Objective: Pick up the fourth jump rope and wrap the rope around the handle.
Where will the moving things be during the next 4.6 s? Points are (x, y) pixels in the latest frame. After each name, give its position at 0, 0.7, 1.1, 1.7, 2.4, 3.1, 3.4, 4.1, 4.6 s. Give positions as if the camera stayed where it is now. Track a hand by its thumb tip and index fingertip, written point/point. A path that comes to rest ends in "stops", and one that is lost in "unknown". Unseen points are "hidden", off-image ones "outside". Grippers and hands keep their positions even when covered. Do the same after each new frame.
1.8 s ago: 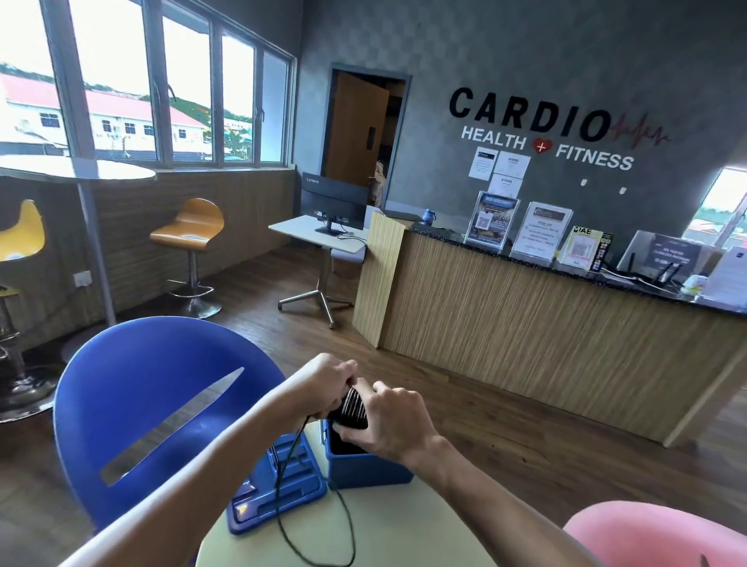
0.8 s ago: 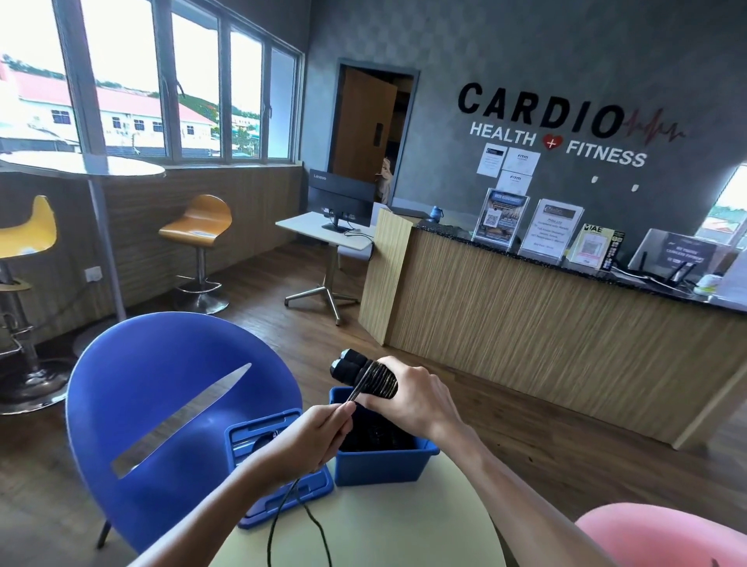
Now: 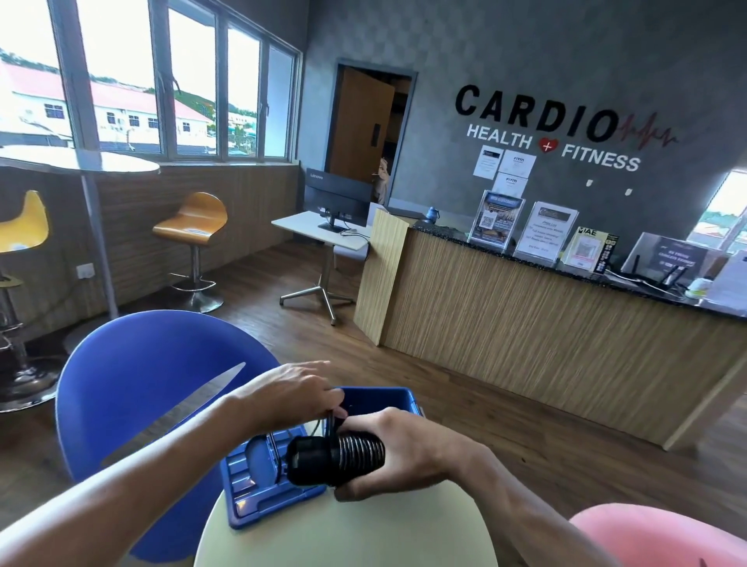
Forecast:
black jump rope: (354, 457) (374, 369) (379, 368) (379, 379) (361, 421) (359, 444) (360, 424) (365, 387) (366, 390)
left hand: (344, 412)/(324, 414) (361, 372)/(359, 386) (350, 373)/(356, 398) (343, 406)/(336, 436) (322, 407)/(326, 408) (326, 393)/(323, 402) (332, 399)/(333, 401) (339, 375)/(337, 386) (337, 378)/(324, 403)
right hand: (339, 491)/(336, 448) (354, 380)/(372, 332) (359, 382)/(380, 340) (359, 391)/(382, 373) (337, 454)/(341, 419) (343, 477)/(347, 425) (343, 450)/(356, 408) (346, 404)/(369, 379) (346, 406)/(370, 380)

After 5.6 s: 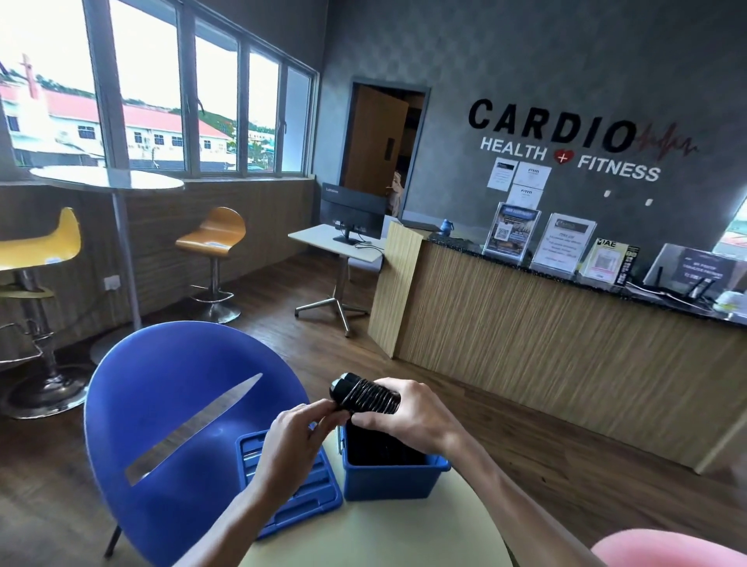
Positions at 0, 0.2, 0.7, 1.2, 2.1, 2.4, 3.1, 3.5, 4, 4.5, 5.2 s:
black jump rope: (373, 399) (376, 402) (384, 402) (366, 400) (375, 403) (372, 401) (372, 409) (374, 414) (377, 425) (379, 428) (388, 427)
left hand: (346, 412)/(345, 416) (348, 414)/(350, 412) (359, 393)/(350, 402) (352, 379)/(336, 395) (362, 399)/(350, 406) (357, 400)/(348, 407) (360, 400)/(362, 409) (364, 406)/(368, 406) (361, 419)/(367, 420) (369, 416)/(373, 418) (376, 413)/(373, 421)
right hand: (354, 418)/(364, 397) (355, 419)/(366, 412) (364, 430)/(373, 391) (358, 435)/(374, 369) (367, 433)/(386, 373) (366, 425)/(382, 374) (364, 427)/(381, 380) (372, 440)/(384, 385) (375, 444)/(379, 388) (386, 443)/(379, 393) (400, 441)/(388, 394)

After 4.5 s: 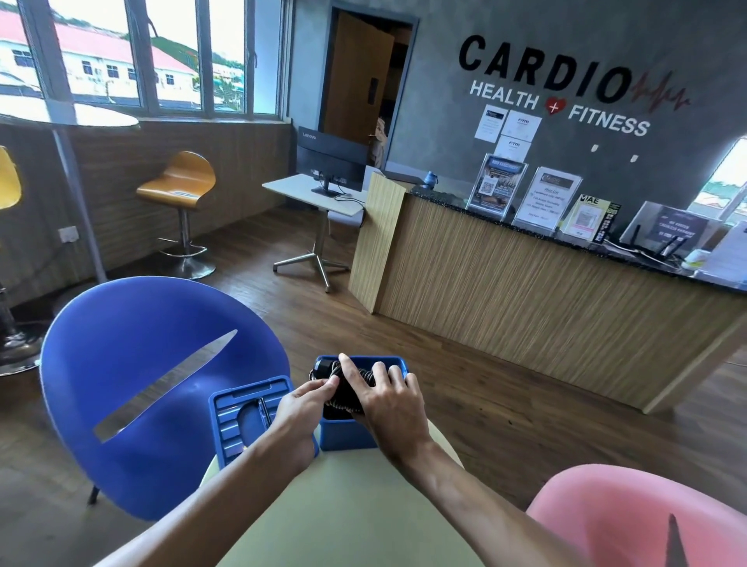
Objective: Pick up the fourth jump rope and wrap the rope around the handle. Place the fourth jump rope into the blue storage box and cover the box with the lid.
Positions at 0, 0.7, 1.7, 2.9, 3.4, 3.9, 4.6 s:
black jump rope: (351, 386) (361, 385) (358, 384) (384, 407) (393, 399) (391, 393) (389, 380)
left hand: (341, 375)/(344, 377) (349, 371)/(346, 379) (349, 392)/(358, 360) (376, 428)/(387, 385) (393, 411)/(388, 389) (388, 399)/(388, 375) (378, 382)/(364, 347)
right hand: (360, 400)/(352, 351) (374, 396)/(363, 352) (359, 395)/(370, 363) (405, 419)/(401, 400) (406, 406)/(408, 392) (399, 399)/(405, 383) (384, 387)/(405, 363)

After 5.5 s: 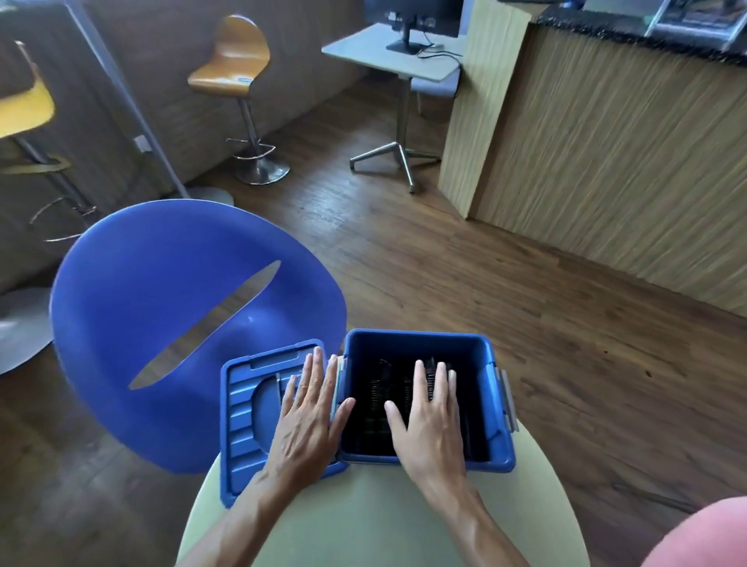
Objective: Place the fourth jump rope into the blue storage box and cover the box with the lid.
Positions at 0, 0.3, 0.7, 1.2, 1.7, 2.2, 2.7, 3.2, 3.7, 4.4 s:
blue storage box lid: (280, 417) (280, 417) (275, 417) (255, 461) (248, 501) (210, 466) (406, 399) (416, 396) stops
left hand: (348, 399)/(331, 356) (265, 409)/(253, 371) (286, 405)/(263, 381) (247, 468)/(269, 427) (232, 492)/(202, 464) (188, 443)/(148, 416) (387, 371)/(365, 334) (424, 386)/(380, 334) (390, 372)/(370, 344) (368, 367)/(337, 346)
right hand: (387, 403)/(422, 363) (291, 424)/(317, 372) (296, 444)/(305, 393) (289, 445)/(284, 395) (275, 502)/(284, 450) (240, 442)/(259, 404) (440, 390)/(458, 357) (441, 380)/(465, 344) (428, 378)/(442, 345) (429, 377)/(443, 344)

